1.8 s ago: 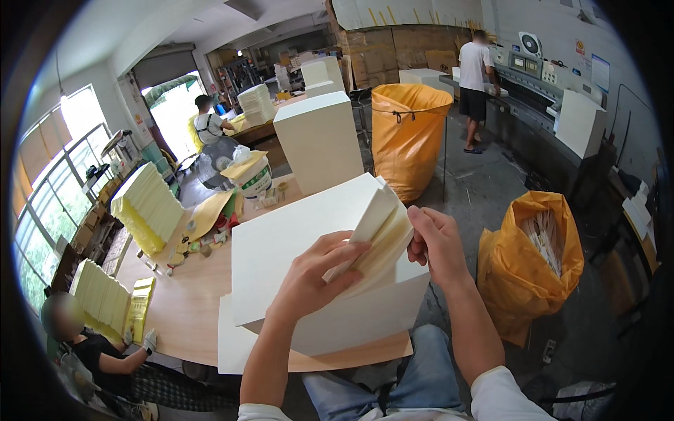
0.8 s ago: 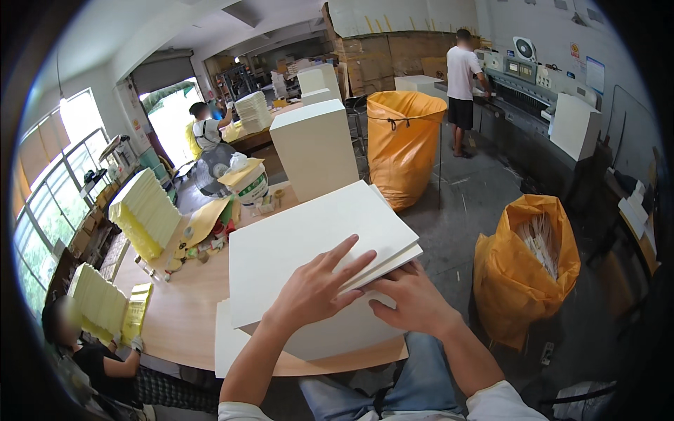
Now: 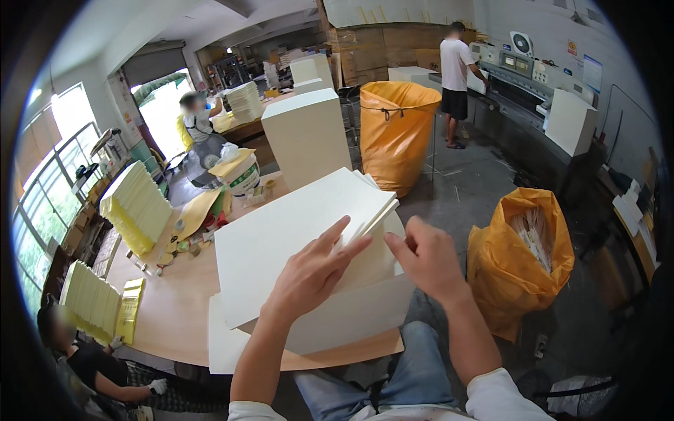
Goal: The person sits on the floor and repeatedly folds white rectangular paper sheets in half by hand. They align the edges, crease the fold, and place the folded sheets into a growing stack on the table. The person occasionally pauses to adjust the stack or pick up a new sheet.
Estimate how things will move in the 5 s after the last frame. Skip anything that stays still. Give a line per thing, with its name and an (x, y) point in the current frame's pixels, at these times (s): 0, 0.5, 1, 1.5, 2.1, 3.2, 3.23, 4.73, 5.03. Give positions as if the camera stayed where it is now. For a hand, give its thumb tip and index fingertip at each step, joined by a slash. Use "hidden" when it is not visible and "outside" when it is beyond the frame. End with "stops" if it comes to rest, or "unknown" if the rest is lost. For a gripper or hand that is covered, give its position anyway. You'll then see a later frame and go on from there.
bunch of white paper sheets: (295, 238) (284, 235) (283, 236) (289, 232) (282, 235) (284, 238) (285, 236) (257, 293) (266, 297)
left hand: (348, 264)/(365, 237) (360, 286)/(361, 254) (348, 269)/(361, 244) (358, 286)/(358, 256) (347, 265)/(362, 247) (358, 280)/(363, 253) (358, 279)/(364, 252) (293, 317)/(283, 304) (265, 330)/(282, 315)
right hand: (390, 235)/(413, 248) (395, 220)/(409, 242) (397, 218)/(408, 243) (396, 219)/(406, 241) (393, 221)/(403, 243) (409, 235)/(420, 248) (412, 242)/(423, 252) (382, 274)/(388, 238) (379, 280)/(386, 247)

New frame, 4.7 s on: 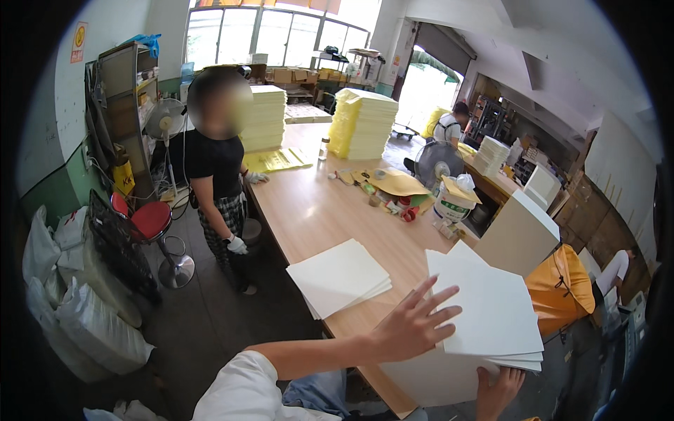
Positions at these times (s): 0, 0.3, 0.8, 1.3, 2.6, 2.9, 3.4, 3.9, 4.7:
bunch of white paper sheets: (487, 307) (476, 315) (401, 263) (336, 266) (325, 204) stops
left hand: (437, 333)/(451, 321) (412, 318)/(418, 321) (333, 285)/(344, 274) (303, 289)/(307, 282) (485, 345)/(489, 343) (486, 341)/(495, 338) (479, 361)/(502, 343) (483, 355)/(501, 344) (477, 357)/(501, 343)
right hand: (479, 370)/(507, 355) (475, 370)/(500, 359) (474, 373)/(502, 358) (480, 377)/(510, 363) (508, 384)/(500, 399) (525, 362)/(522, 383) (537, 353)/(528, 372) stops

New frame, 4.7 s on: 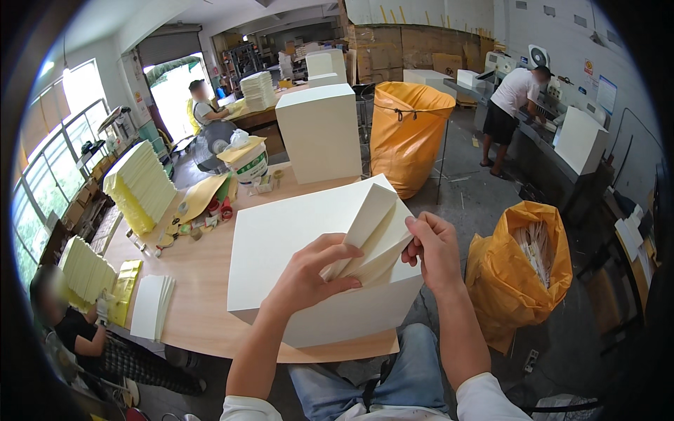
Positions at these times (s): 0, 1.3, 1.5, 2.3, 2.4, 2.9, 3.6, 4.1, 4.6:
left hand: (358, 285)/(361, 255) (367, 285)/(372, 259) (367, 275)/(370, 253) (362, 263)/(379, 252) (361, 262)/(376, 253) (373, 290)/(374, 259) (362, 278)/(370, 256) (360, 263)/(369, 242) (361, 277)/(369, 245)
right hand: (411, 215)/(421, 240) (377, 297)/(376, 272) (378, 292)/(380, 270) (421, 225)/(430, 249) (416, 225)/(428, 248) (420, 225)/(431, 249) (411, 220)/(420, 245) (406, 225)/(416, 248) (414, 221)/(423, 245)

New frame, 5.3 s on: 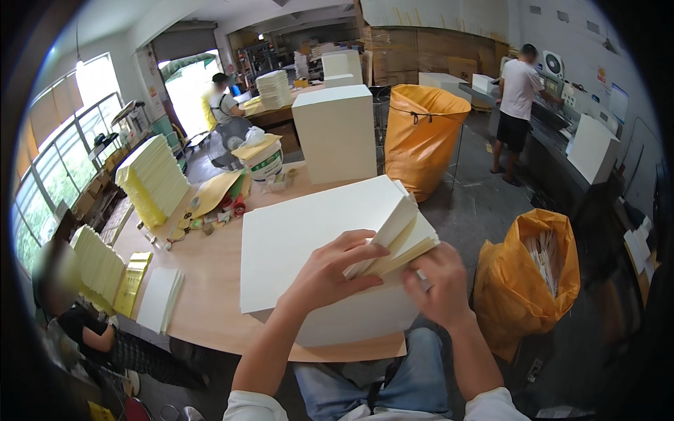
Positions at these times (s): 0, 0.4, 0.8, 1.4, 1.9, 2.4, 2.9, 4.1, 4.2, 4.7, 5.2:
left hand: (376, 285)/(389, 253) (387, 284)/(396, 254) (392, 281)/(393, 248) (377, 265)/(396, 250) (384, 288)/(394, 254) (371, 264)/(391, 247) (383, 285)/(387, 257) (381, 279)/(392, 257) (381, 285)/(390, 258) (386, 286)/(411, 255) (256, 297)/(253, 293)
right hand: (408, 271)/(415, 263) (398, 295)/(395, 273) (434, 275)/(439, 269) (425, 233)/(435, 255) (427, 230)/(437, 253) (419, 232)/(424, 254) (424, 228)/(430, 251) (426, 226)/(433, 247) (427, 227)/(433, 247) (389, 307)/(387, 279) (377, 303)/(386, 275)

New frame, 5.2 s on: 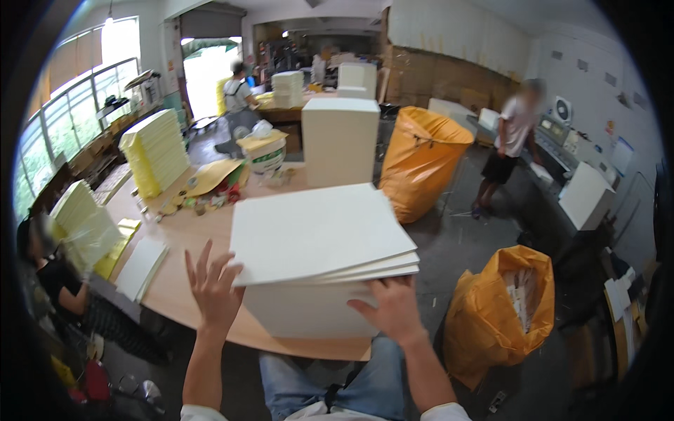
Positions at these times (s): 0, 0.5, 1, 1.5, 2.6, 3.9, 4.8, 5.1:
bunch of white paper sheets: (318, 234) (316, 256) (188, 251) (199, 277) hidden (216, 296) stops
bunch of white paper sheets: hidden hidden hidden hidden (316, 240) (316, 240) (310, 224) (304, 227)
left hand: (238, 276)/(236, 272) (239, 296)/(257, 296) (158, 318)/(167, 313) (208, 333)/(205, 328) (190, 284)/(202, 275) (340, 268)/(346, 259) (319, 257)/(329, 248) (325, 260)/(334, 253)
right hand: (350, 301)/(363, 277) (348, 296)/(356, 279) (350, 297)/(361, 270) (344, 298)/(355, 268) (579, 328)/(575, 330) (406, 279)/(413, 286) (377, 232)/(385, 254) (378, 236)/(385, 259)

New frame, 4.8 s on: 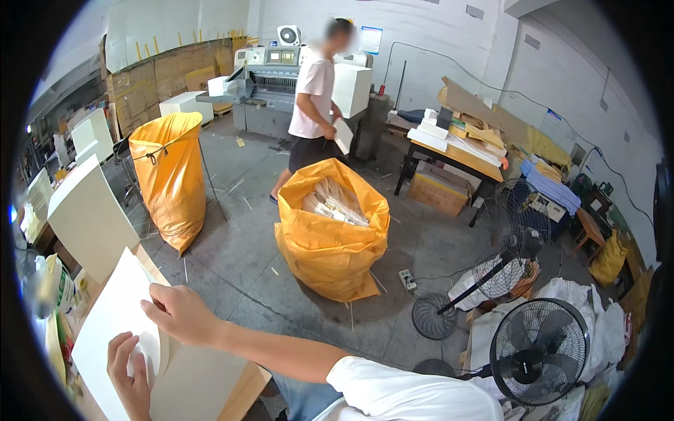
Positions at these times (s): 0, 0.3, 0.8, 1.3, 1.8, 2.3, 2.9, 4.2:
bunch of white paper sheets: (116, 328) (115, 337) (133, 339) (128, 342) stops
left hand: (136, 357)/(134, 343) (139, 357)/(138, 344) (182, 371)/(151, 335) (166, 358)/(145, 333) (164, 354)/(143, 331) (165, 359)/(148, 335) (170, 360)/(148, 334) (156, 347)/(155, 326)
right hand: (140, 299)/(165, 308) (144, 302)/(169, 313) (163, 288)/(182, 305) (157, 291)/(178, 304) (152, 292)/(174, 305) (154, 286)/(176, 302) (171, 286)/(190, 297) (160, 300)/(186, 303)

